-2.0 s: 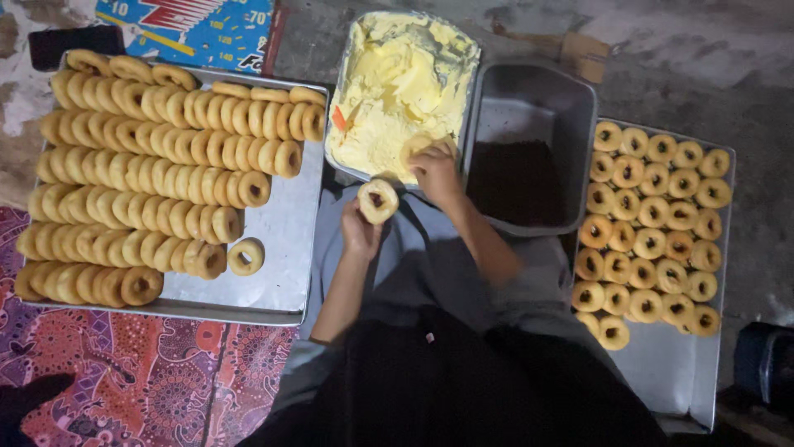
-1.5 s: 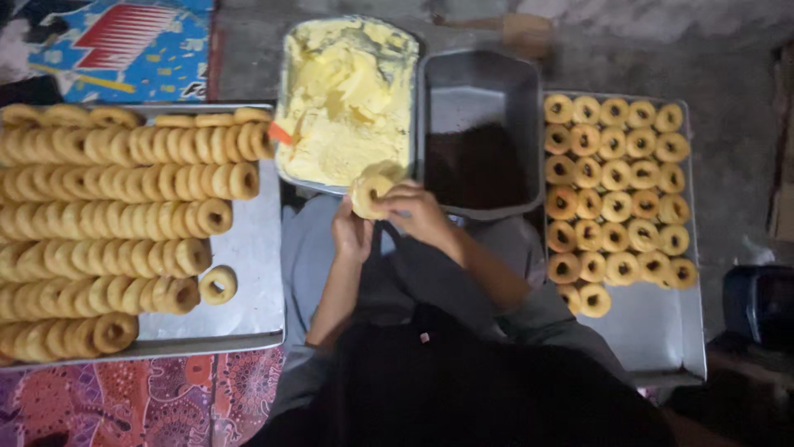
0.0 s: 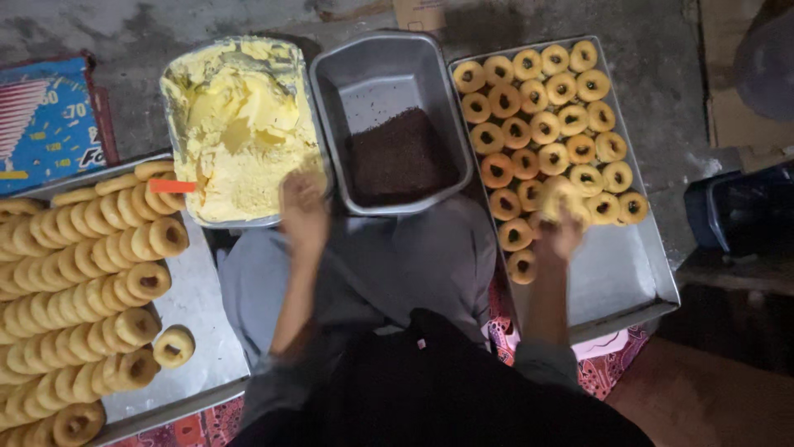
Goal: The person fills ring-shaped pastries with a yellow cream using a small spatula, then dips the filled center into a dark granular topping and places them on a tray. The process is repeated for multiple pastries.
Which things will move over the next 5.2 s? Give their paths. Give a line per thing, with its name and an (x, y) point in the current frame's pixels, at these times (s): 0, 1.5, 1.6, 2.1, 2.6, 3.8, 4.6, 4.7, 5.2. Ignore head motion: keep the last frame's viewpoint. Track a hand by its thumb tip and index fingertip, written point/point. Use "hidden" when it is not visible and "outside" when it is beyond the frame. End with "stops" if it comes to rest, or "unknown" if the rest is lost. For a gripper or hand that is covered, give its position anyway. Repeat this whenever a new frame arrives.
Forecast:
golden ring pastry: (561, 199) (574, 254) stops
golden ring pastry: (174, 346) (206, 305) (241, 293) (262, 286) hidden (379, 182) (442, 161) (501, 168) (608, 255)
golden ring pastry: hidden (206, 299) (236, 285) (242, 280) (214, 241) (408, 170) hidden hidden hidden
left hand: (312, 199)/(307, 181) (196, 313)/(170, 321) (221, 305)/(198, 307) (209, 280)/(227, 262) (202, 246)/(221, 227) (365, 186)/(368, 179) (392, 154)/(391, 150) (380, 162)/(366, 144) (172, 312)/(177, 310)
right hand: (564, 206)/(560, 194) (271, 302)/(260, 292) (256, 319)/(237, 307) (255, 289)/(247, 272) (236, 241)/(219, 232) (406, 166)/(409, 163) (450, 166)/(456, 150) (503, 182)/(509, 165) (614, 237)/(611, 244)

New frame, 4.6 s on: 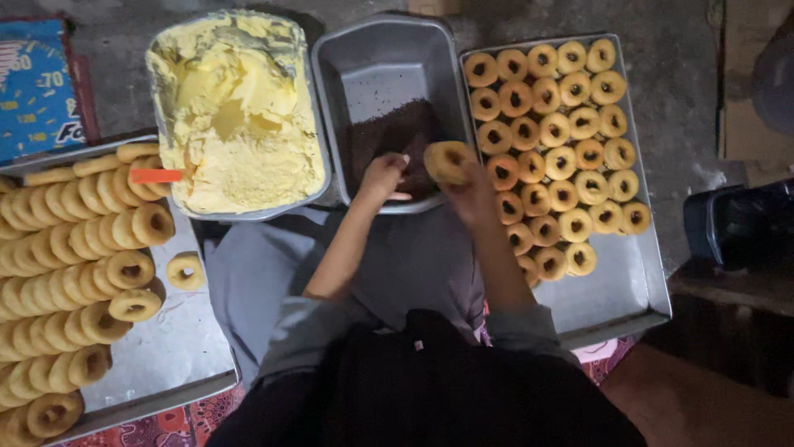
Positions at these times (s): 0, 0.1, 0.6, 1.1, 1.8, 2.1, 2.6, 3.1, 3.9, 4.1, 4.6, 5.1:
golden ring pastry: (449, 163) (509, 173) (613, 266) (609, 260) (602, 253) stops
golden ring pastry: (186, 272) (186, 272) (186, 272) (137, 284) (269, 283) (253, 266) (227, 249) (284, 221) (376, 176) (392, 176) (404, 146) (635, 246)
golden ring pastry: (134, 304) (134, 304) (134, 304) (117, 302) (257, 268) (267, 259) (231, 208) (213, 238) (421, 175) (434, 163) hidden hidden
left hand: (400, 156)/(399, 152) (388, 165)/(374, 145) (167, 309)/(172, 306) (148, 282)/(116, 304) (245, 292)/(254, 269) (228, 272)/(247, 251) (193, 250)/(217, 235) (214, 246)/(218, 231) (367, 175)/(366, 174) (389, 165)/(388, 163) (384, 153)/(390, 147) (377, 176)/(367, 156)
right hand: (459, 171)/(466, 154) (512, 189)/(520, 172) (622, 251)/(618, 257) (571, 214)/(602, 223) (270, 259)/(262, 240) (281, 263)/(275, 240) (234, 224)/(220, 215) (239, 237)/(222, 229) (416, 173)/(414, 165) (448, 155)/(440, 151) (425, 146)/(434, 126) (622, 248)/(637, 236)

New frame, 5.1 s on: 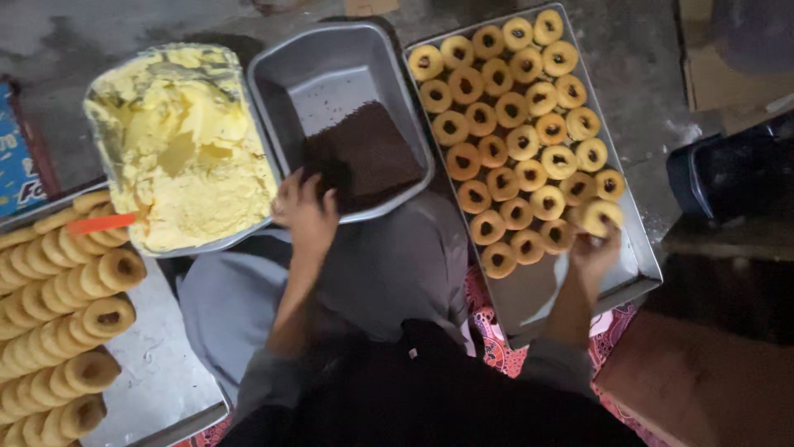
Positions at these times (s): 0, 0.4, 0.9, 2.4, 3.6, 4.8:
golden ring pastry: hidden hidden hidden (192, 284) (310, 223) (531, 273)
golden ring pastry: hidden hidden hidden (168, 282) (356, 184) hidden
left hand: (331, 194)/(317, 176) (185, 310)/(176, 309) (99, 330)/(11, 383) (163, 285)/(182, 264) (293, 222)/(303, 213) (197, 296)/(190, 290)
right hand: (590, 222)/(602, 208) (632, 225)/(622, 216) (549, 183)/(584, 189) (193, 278)/(173, 276) (349, 191)/(346, 183) (527, 273)/(528, 264)

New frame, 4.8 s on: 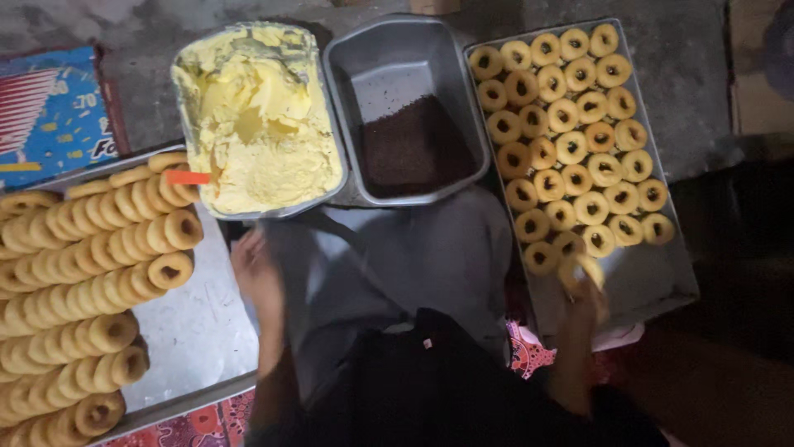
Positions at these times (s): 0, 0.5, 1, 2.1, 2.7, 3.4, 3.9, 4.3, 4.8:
large metal tray of stacked ring pastries: (105, 298) (81, 297) (77, 359) (204, 217) (615, 271) (609, 242) (633, 238) (619, 228) (619, 228)
golden ring pastry: hidden hidden hidden hidden hidden hidden (584, 188) (577, 184) (519, 187)
golden ring pastry: hidden hidden hidden hidden hidden hidden hidden (599, 151) (534, 184)
left hand: (261, 249)/(255, 242) (219, 369)/(220, 369) outside (158, 438)/(151, 415) (501, 252)/(496, 250) (483, 173)/(477, 171) (522, 174)/(524, 168) (567, 189)/(553, 170) (512, 191)/(508, 184)
right hand: (576, 272)/(577, 264) (538, 281)/(545, 280) (225, 298)/(224, 290) (413, 272)/(412, 269) (620, 405)/(623, 399) (519, 305)/(518, 295) (589, 209)/(604, 196) (597, 153)/(604, 146) (542, 193)/(532, 182)

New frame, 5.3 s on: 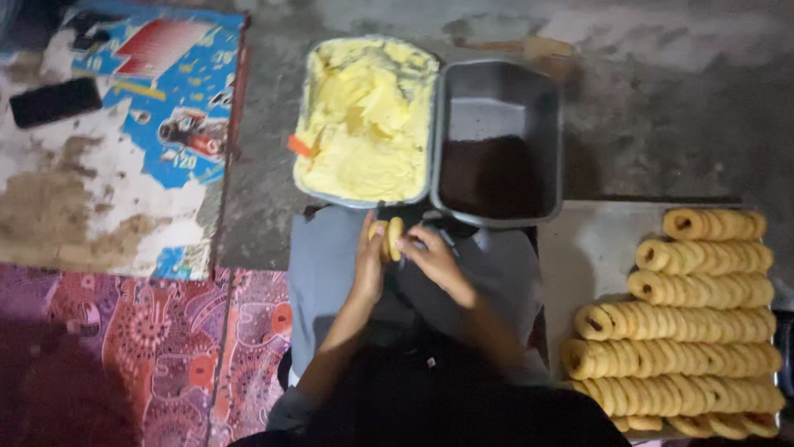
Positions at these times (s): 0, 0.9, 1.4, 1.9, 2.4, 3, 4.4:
golden ring pastry: (378, 238) (326, 219) (330, 214) (312, 233) (312, 233) (330, 219) (420, 260)
golden ring pastry: (396, 238) (353, 170) (337, 178) (345, 173) (344, 177) (323, 228) (531, 259)
left hand: (377, 228)/(372, 213) (310, 217)/(326, 207) (322, 219)/(331, 205) (304, 241)/(311, 222) (302, 241)/(313, 222) (307, 229)/(334, 210) (405, 253)/(417, 244)
right hand: (400, 245)/(402, 236) (350, 192)/(342, 179) (347, 172)/(346, 169) (355, 151)/(362, 156) (346, 165)/(353, 164) (341, 240)/(336, 227) (548, 271)/(544, 256)

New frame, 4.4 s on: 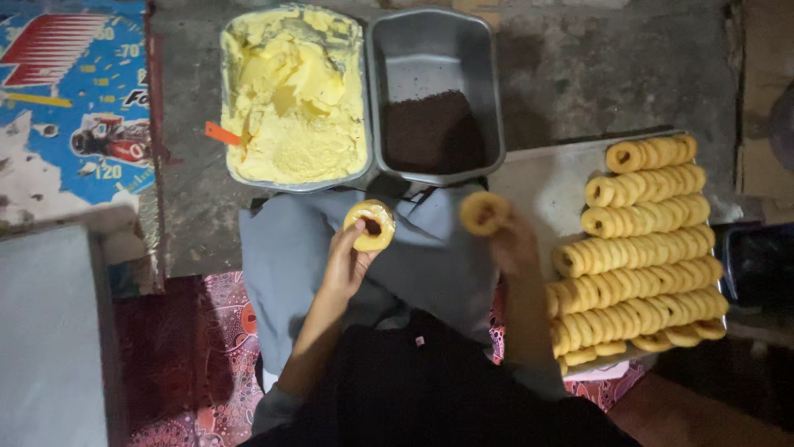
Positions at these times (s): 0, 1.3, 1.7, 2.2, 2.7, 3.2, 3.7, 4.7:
golden ring pastry: (370, 225) (338, 232) (360, 234) (348, 230) (323, 219) (327, 227) (346, 234) (309, 222)
golden ring pastry: (484, 214) (355, 246) (374, 252) (348, 251) (331, 242) (341, 246) (353, 258) (323, 238)
golden ring pastry: hidden (371, 223) (396, 226) (463, 193) (418, 227) (389, 231) (411, 191) (369, 226)
left hand: (358, 223)/(370, 214) (353, 245)/(342, 220) (368, 251)/(366, 228) (334, 238)/(349, 218) (321, 229)/(317, 209) (348, 238)/(310, 217) (351, 246)/(336, 226) (324, 227)/(302, 217)
right hand: (501, 222)/(496, 209) (359, 221)/(369, 206) (388, 219)/(398, 210) (474, 191)/(457, 175) (418, 220)/(413, 190) (384, 213)/(391, 199) (409, 181)/(418, 169) (370, 254)/(364, 238)

